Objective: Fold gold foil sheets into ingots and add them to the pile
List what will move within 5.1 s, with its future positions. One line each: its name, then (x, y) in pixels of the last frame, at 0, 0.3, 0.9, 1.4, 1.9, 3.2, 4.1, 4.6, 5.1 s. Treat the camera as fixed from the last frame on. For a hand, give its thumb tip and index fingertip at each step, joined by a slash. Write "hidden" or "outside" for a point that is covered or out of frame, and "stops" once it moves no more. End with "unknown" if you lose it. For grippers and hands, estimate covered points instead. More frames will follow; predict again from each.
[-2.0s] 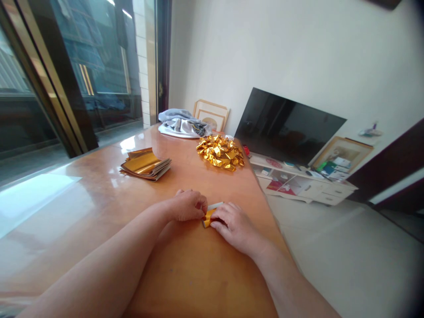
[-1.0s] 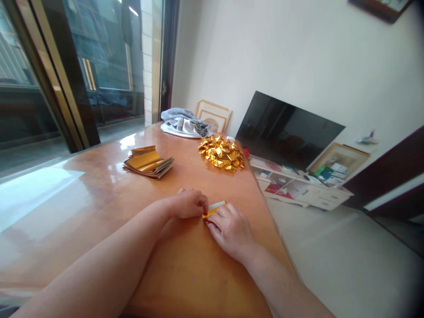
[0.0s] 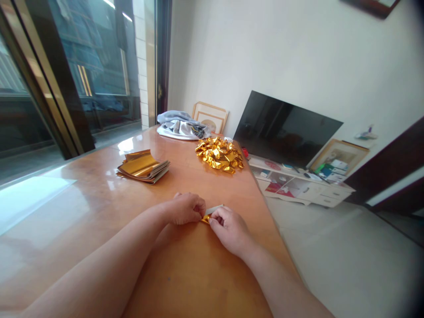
gold foil sheet: (207, 216) (208, 216) (207, 216) (207, 215) (207, 215) (209, 216) (215, 215) stops
left hand: (199, 217)/(201, 218) (197, 217)/(202, 219) (201, 216)/(198, 219) (206, 214)/(198, 216) (202, 209)/(198, 217) (205, 214)/(207, 219) (204, 217)/(209, 220) (204, 215)/(208, 220) (205, 222)/(206, 219)
right hand: (213, 220)/(214, 224) (214, 218)/(215, 223) (214, 218)/(215, 222) (215, 218)/(215, 221) (215, 217)/(216, 220) (216, 218)/(214, 219) (222, 232)/(211, 230) (228, 233)/(221, 234) (227, 230)/(223, 231)

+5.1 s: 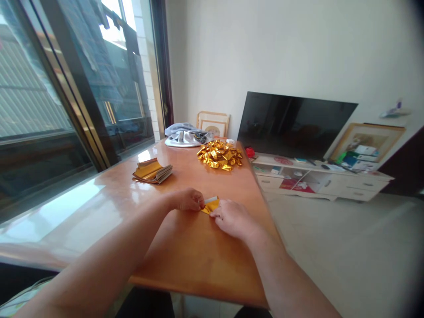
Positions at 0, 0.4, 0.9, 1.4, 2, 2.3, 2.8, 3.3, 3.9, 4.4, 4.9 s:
left hand: (200, 211)/(202, 209) (194, 209)/(199, 204) (201, 205)/(200, 201) (203, 207)/(202, 201) (202, 202)/(203, 201) (202, 208)/(210, 209) (204, 212)/(211, 209) (211, 219)/(210, 212) (213, 213)/(214, 213) (211, 212)/(213, 213) (212, 208)/(209, 210)
right hand: (216, 215)/(214, 217) (217, 215)/(215, 216) (217, 216)/(212, 218) (220, 201)/(218, 200) (220, 201)/(221, 203) (222, 203)/(223, 203) (222, 203)/(222, 207) (222, 209)/(221, 209) (220, 216)/(219, 215) (222, 215)/(219, 215) (228, 213)/(221, 214)

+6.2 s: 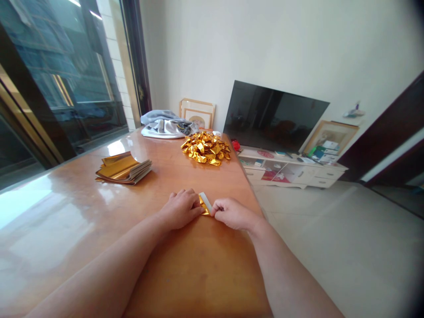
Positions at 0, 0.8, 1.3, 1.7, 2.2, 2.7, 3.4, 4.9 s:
left hand: (204, 209)/(197, 210) (204, 208)/(197, 210) (204, 208)/(197, 210) (205, 207)/(197, 210) (204, 207)/(196, 209) (204, 206)/(197, 209) (203, 207)/(196, 208) (193, 205)/(198, 208)
right hand: (220, 216)/(213, 218) (220, 217)/(212, 215) (221, 219)/(210, 218) (221, 218)/(213, 215) (218, 217)/(214, 218) (213, 216)/(219, 220) (213, 214)/(215, 216) (211, 215)/(204, 213)

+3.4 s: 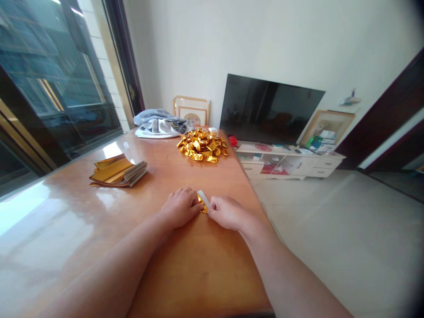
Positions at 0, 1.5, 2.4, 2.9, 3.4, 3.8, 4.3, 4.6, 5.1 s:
left hand: (202, 205)/(195, 207) (191, 205)/(197, 206) (194, 209)/(198, 208) (197, 206)/(196, 208) (196, 207)/(199, 205) (197, 207)/(199, 206) (196, 206)/(200, 204) (197, 204)/(200, 204) (195, 197)/(192, 197)
right hand: (212, 211)/(215, 214) (210, 213)/(203, 211) (208, 212)/(214, 212) (211, 206)/(216, 209) (208, 209)/(213, 210) (209, 211)/(210, 214) (211, 210)/(209, 214) (208, 207)/(210, 210) (207, 208)/(209, 210)

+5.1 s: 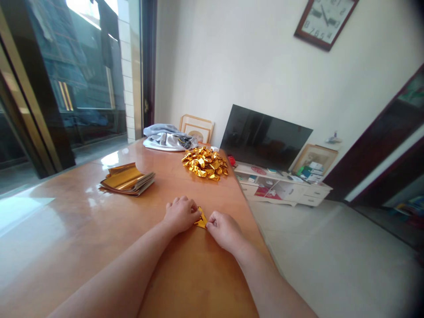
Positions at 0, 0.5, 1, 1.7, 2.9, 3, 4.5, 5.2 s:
gold foil sheet: (201, 219) (201, 219) (201, 219) (200, 220) (202, 222) (202, 222) (200, 203) (197, 209)
left hand: (200, 213)/(195, 212) (196, 217)/(196, 213) (195, 218)/(198, 208) (195, 217)/(199, 203) (194, 217)/(199, 217) (195, 218)/(199, 217) (205, 201)/(205, 197) (198, 200)/(197, 205)
right hand: (210, 224)/(211, 227) (210, 224)/(211, 227) (208, 226)/(209, 226) (208, 226)/(208, 226) (212, 227)/(214, 230) (212, 226)/(214, 229) (203, 207)/(205, 214) (204, 211)/(203, 217)

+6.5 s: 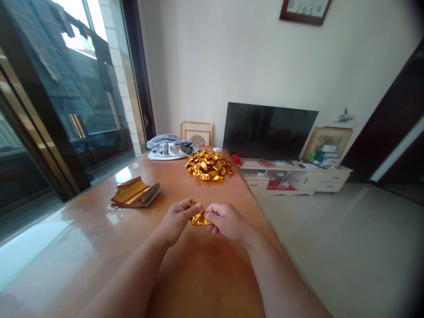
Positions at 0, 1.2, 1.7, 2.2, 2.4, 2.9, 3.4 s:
left hand: (202, 207)/(201, 214) (198, 204)/(199, 217) (204, 209)/(204, 215) (201, 205)/(201, 211) (199, 203)/(200, 210) (196, 201)/(193, 210) (192, 200)/(192, 209)
right hand: (206, 215)/(207, 223) (207, 214)/(207, 223) (207, 212)/(209, 221) (207, 210)/(212, 222) (208, 211)/(212, 223) (211, 210)/(216, 222) (213, 207)/(215, 220)

